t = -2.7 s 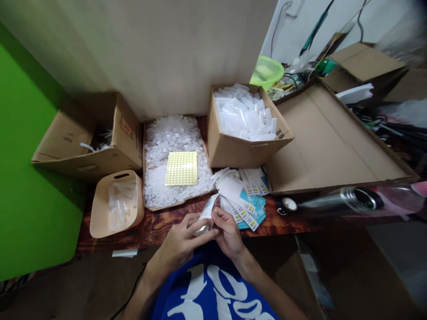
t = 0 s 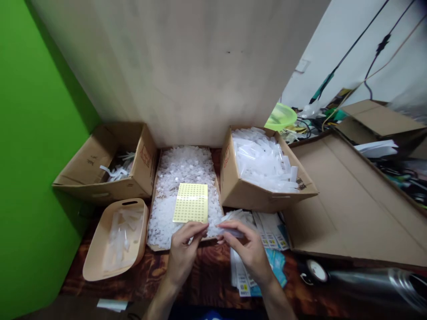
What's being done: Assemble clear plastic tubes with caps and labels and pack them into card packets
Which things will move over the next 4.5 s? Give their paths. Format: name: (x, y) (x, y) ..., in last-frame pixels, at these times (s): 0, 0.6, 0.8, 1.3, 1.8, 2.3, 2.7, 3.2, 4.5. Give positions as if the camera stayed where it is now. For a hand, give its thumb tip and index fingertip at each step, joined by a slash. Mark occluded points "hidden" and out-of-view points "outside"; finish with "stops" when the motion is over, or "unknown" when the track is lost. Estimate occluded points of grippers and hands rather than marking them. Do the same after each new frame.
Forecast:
clear plastic tube: (230, 232) (222, 233) (218, 225) (218, 221) (216, 227) (224, 239) (226, 246) (254, 256) (213, 213)
left hand: (205, 230)/(210, 226) (209, 231)/(211, 231) (204, 225)/(204, 227) (167, 194)/(174, 193) (196, 220)/(194, 219) (209, 245)/(209, 233) (212, 245)/(216, 242) (234, 250)/(233, 241) (179, 271)/(182, 272)
right hand: (224, 231)/(219, 228) (223, 233)/(220, 234) (213, 226)/(212, 228) (216, 221)/(214, 222) (216, 230)/(215, 226) (222, 235)/(217, 237) (225, 242)/(223, 246) (254, 249)/(251, 254) (211, 214)/(222, 206)

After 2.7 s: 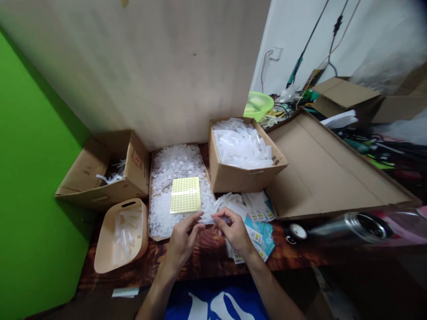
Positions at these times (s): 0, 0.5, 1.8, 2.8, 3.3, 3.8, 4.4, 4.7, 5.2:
clear plastic tube: (215, 220) (241, 225) (201, 196) hidden hidden hidden hidden hidden hidden
white and blue card packet: hidden hidden (183, 253) (100, 289) (132, 269) (164, 252) (185, 234) (184, 217) (203, 244)
left hand: (202, 221)/(207, 220) (224, 224)/(224, 218) (177, 246)/(181, 249) (96, 290)/(100, 279) (133, 264)/(135, 245) (161, 250)/(165, 228) (174, 242)/(182, 251) (177, 236)/(181, 233) (194, 237)/(199, 225)
right hand: (213, 217)/(213, 222) (239, 220)/(239, 225) (198, 196)/(209, 189) (118, 242)/(112, 237) (133, 222)/(143, 209) (180, 218)/(167, 220) (192, 206)/(189, 208) (199, 200)/(202, 197) (199, 213)/(195, 213)

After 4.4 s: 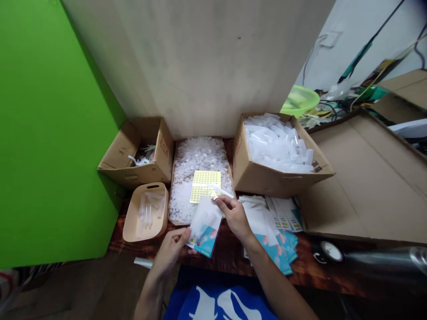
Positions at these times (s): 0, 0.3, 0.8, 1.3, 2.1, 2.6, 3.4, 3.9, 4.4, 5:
white and blue card packet: (205, 226) (205, 210) (223, 240) (215, 240) (210, 236) (209, 234) (230, 217) (218, 227) (220, 243) (223, 248)
left hand: (194, 231)/(199, 241) (196, 226)/(200, 224) (215, 231)/(221, 221) (219, 216)/(226, 212) (214, 210)/(218, 208) (207, 200)/(208, 206) (181, 184)/(182, 181) (201, 234)/(207, 229) (207, 252)/(208, 251) (212, 275)/(212, 278)
right hand: (215, 200)/(211, 202) (223, 196)/(225, 193) (222, 209)/(216, 208) (221, 218)/(216, 226) (216, 211)/(211, 219) (212, 212)/(203, 214) (249, 205)/(241, 199) (232, 233)/(230, 219) (234, 252)/(232, 253) (237, 280)/(238, 277)

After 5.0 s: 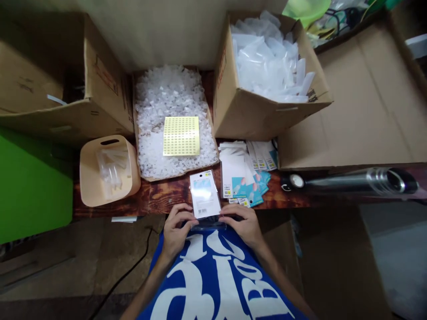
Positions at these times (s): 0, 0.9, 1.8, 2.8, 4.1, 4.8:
white and blue card packet: (205, 195) (206, 194) (202, 197) (203, 205) (218, 206) hidden
left hand: (195, 218)/(195, 220) (195, 216)/(195, 218) (195, 215)/(193, 224) (182, 210)/(184, 225) (211, 222)/(206, 223) (233, 180)/(224, 178)
right hand: (219, 217)/(220, 215) (217, 207)/(217, 207) (216, 210)/(217, 216) (213, 209)/(212, 221) (242, 220)/(223, 206) (367, 198)/(347, 178)

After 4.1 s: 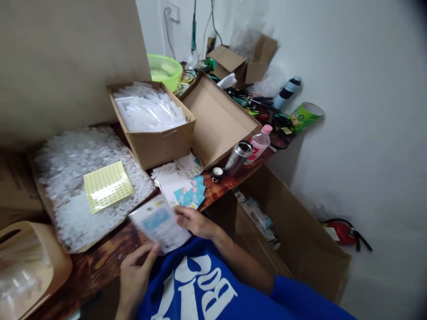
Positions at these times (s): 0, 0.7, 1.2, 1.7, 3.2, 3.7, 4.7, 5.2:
clear plastic tube: hidden hidden (149, 113) (157, 167) (123, 196) (118, 186) (138, 182) (138, 189)
left hand: (162, 245)/(162, 249) (173, 196)/(166, 199) (135, 201)/(140, 201) (137, 196)/(140, 196) (107, 199)/(109, 198) (95, 183)/(105, 185) (121, 188)/(128, 183) (128, 195)/(128, 192)
right hand: (172, 222)/(165, 222) (219, 163)/(214, 157) (145, 119)/(149, 119) (155, 166)/(152, 163) (121, 196)/(117, 198) (111, 187)/(110, 186) (131, 184)/(131, 187) (136, 186)/(138, 192)

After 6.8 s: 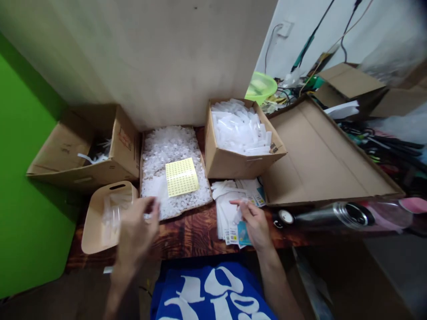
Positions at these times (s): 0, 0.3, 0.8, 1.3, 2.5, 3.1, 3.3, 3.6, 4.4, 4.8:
clear plastic tube: (240, 208) (244, 206) (243, 211) (276, 206) hidden hidden hidden hidden hidden hidden
clear plastic tube: (160, 194) (223, 215) (236, 208) (270, 203) hidden hidden hidden hidden hidden hidden
white and blue card packet: hidden hidden (239, 220) (233, 215) (198, 229) (192, 228) (192, 229) (188, 227) (188, 217) (186, 233)
left hand: (160, 205)/(159, 201) (216, 213)/(224, 205) (228, 202)/(228, 202) (223, 214)/(218, 209) (193, 218)/(190, 216) (187, 220)/(184, 217) (185, 220)/(183, 217) (182, 220)/(179, 218) (192, 226)/(198, 222) (188, 204)/(192, 201)
right hand: (241, 203)/(231, 203) (240, 205)/(232, 202) (238, 212)/(237, 208) (273, 205)/(272, 198) (237, 196)/(240, 192) (215, 214)/(203, 214) (210, 219)/(206, 217) (198, 228)/(199, 225) (192, 192)/(185, 198) (192, 208)/(189, 214)

